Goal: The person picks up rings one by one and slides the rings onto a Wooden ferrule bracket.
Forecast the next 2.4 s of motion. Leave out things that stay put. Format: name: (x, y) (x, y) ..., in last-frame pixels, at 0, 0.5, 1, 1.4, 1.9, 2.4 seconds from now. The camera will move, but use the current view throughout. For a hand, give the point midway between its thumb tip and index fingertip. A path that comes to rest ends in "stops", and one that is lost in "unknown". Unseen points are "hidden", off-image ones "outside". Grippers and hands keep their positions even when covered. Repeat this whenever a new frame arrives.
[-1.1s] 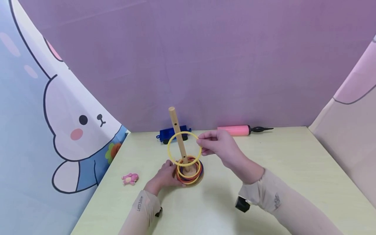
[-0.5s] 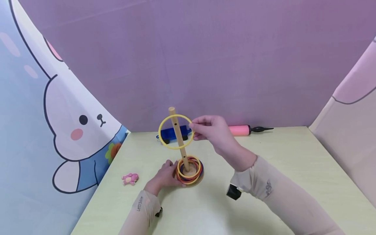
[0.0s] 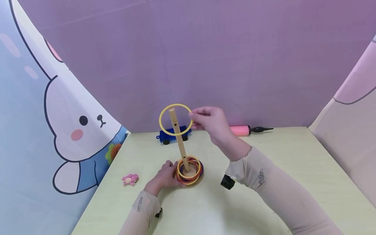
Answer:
yellow plastic ring: (176, 119) (178, 120) (181, 130) (184, 142) (187, 155) hidden
right hand: (189, 114) (190, 116) (192, 126) (194, 138) (196, 152) unknown

